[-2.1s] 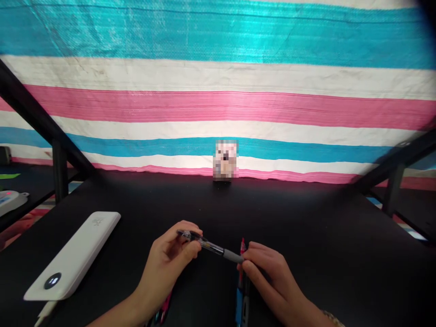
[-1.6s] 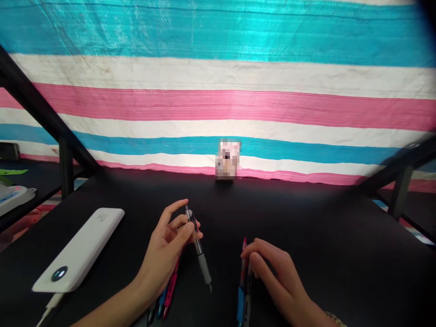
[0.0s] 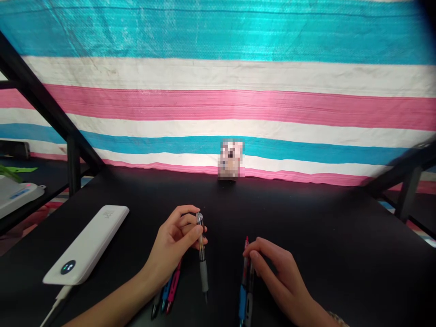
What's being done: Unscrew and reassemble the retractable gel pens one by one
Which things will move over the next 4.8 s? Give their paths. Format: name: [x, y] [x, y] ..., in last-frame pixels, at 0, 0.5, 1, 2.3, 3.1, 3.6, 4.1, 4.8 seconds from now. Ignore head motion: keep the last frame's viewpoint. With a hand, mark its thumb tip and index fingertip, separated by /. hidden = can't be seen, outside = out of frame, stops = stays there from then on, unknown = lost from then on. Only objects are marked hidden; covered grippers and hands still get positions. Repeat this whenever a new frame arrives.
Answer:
clear gel pen with gray grip: [202, 256] [202, 254] [196, 252] [188, 271] stops
red gel pen with blue grip: [244, 282] [244, 282] [244, 282] [241, 278] [221, 263] [216, 257] [224, 252] [226, 242]
left hand: [203, 223]/[198, 212] [201, 222]/[197, 212] [203, 224]/[202, 212] [231, 284]/[246, 283] [220, 261]/[231, 267] [221, 257]/[224, 250] [215, 253]/[221, 244] [207, 235]/[209, 241]
right hand: [251, 251]/[247, 264] [250, 251]/[247, 264] [251, 253]/[247, 266] [261, 242]/[255, 256] [247, 264]/[243, 274] [242, 258]/[239, 273] [249, 251]/[246, 261] [252, 248]/[248, 243]

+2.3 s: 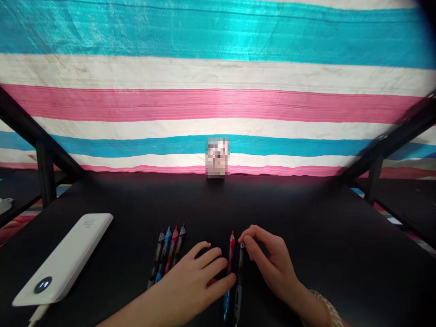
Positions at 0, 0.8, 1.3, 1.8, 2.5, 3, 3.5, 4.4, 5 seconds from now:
red gel pen with blue grip: [229, 272] [208, 260] [202, 255] [210, 249] [212, 238] [211, 238] [211, 236] [209, 236] [207, 231]
left hand: [221, 279]/[234, 276] [207, 258]/[219, 262] [208, 255]/[212, 247] [202, 251]/[208, 241] [193, 234]/[196, 240] [194, 236]/[197, 239] [192, 234]/[196, 237] [192, 233]/[195, 236] [187, 227]/[189, 233]
right hand: [246, 236]/[242, 249] [233, 258]/[230, 268] [229, 253]/[227, 267] [235, 245]/[233, 256] [239, 242]/[234, 238] [241, 231]/[241, 251] [237, 235]/[240, 246] [236, 234]/[239, 245] [247, 230]/[248, 233]

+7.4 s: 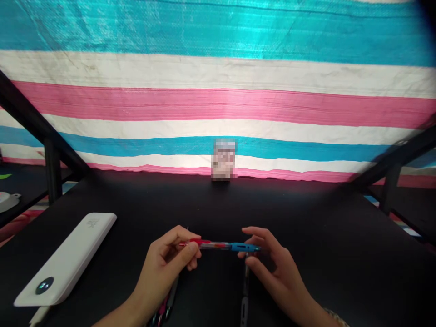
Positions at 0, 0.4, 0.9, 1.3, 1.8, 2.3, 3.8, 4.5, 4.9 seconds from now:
red gel pen with blue grip: [219, 245] [217, 244] [217, 246] [217, 246] [216, 251] [216, 252] [196, 258] [194, 265] [195, 270]
left hand: [198, 239]/[201, 244] [197, 239]/[198, 245] [198, 238]/[199, 244] [198, 238]/[199, 245] [199, 239]/[199, 243] [196, 244]/[199, 246] [188, 224]/[181, 205] [193, 225]/[187, 214] [195, 229]/[189, 223]
right hand: [246, 253]/[243, 237] [248, 249]/[245, 236] [249, 249]/[249, 257] [248, 250]/[249, 262] [249, 259]/[260, 284] [249, 250]/[268, 280] [241, 253]/[234, 276] [244, 248]/[238, 270] [244, 245]/[239, 268]

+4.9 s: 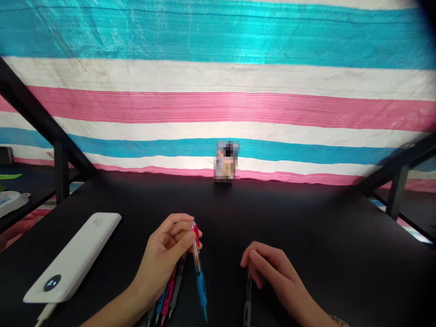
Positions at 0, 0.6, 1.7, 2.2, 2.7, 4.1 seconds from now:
red gel pen with blue grip: [199, 270] [199, 266] [185, 273] [185, 296] stops
clear gel pen with gray grip: [249, 292] [249, 292] [249, 292] [249, 292] [245, 297] [218, 250]
left hand: [198, 229]/[193, 223] [198, 227]/[192, 222] [199, 239]/[205, 228] [208, 254]/[225, 242] [250, 291]/[245, 298] [216, 248]/[223, 249]
right hand: [247, 247]/[242, 269] [249, 245]/[244, 267] [249, 245]/[247, 264] [256, 236]/[252, 254] [262, 235]/[258, 252] [244, 254]/[241, 261]

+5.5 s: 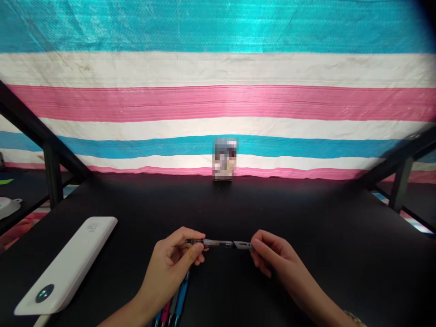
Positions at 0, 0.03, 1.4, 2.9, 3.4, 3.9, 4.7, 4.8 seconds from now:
left hand: [201, 242]/[204, 240] [201, 242]/[204, 239] [200, 242]/[203, 241] [189, 234]/[190, 235] [202, 247]/[205, 246] [202, 243]/[203, 245] [200, 243]/[202, 243] [199, 241]/[201, 241]
right hand: [248, 237]/[255, 256] [249, 236]/[253, 256] [249, 238]/[252, 253] [265, 238]/[264, 242] [256, 244]/[257, 261] [251, 250]/[248, 259] [251, 250]/[247, 250] [250, 251]/[249, 244]

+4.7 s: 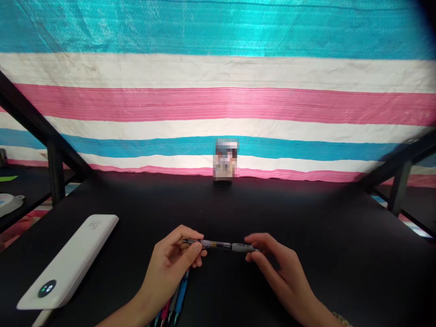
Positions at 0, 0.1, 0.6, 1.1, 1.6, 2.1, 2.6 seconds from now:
clear gel pen with gray grip: [221, 245] [220, 243] [221, 249] [217, 248] [208, 251] [207, 270] [206, 271]
left hand: [201, 241]/[202, 242] [200, 239]/[201, 240] [201, 242]/[204, 243] [200, 239]/[200, 232] [201, 232]/[194, 216] [205, 238]/[201, 225] [206, 237]/[201, 224]
right hand: [251, 250]/[247, 250] [249, 250]/[248, 244] [250, 257]/[249, 268] [240, 263]/[245, 282] [238, 276]/[231, 289] [245, 276]/[227, 274] [245, 275]/[227, 273]

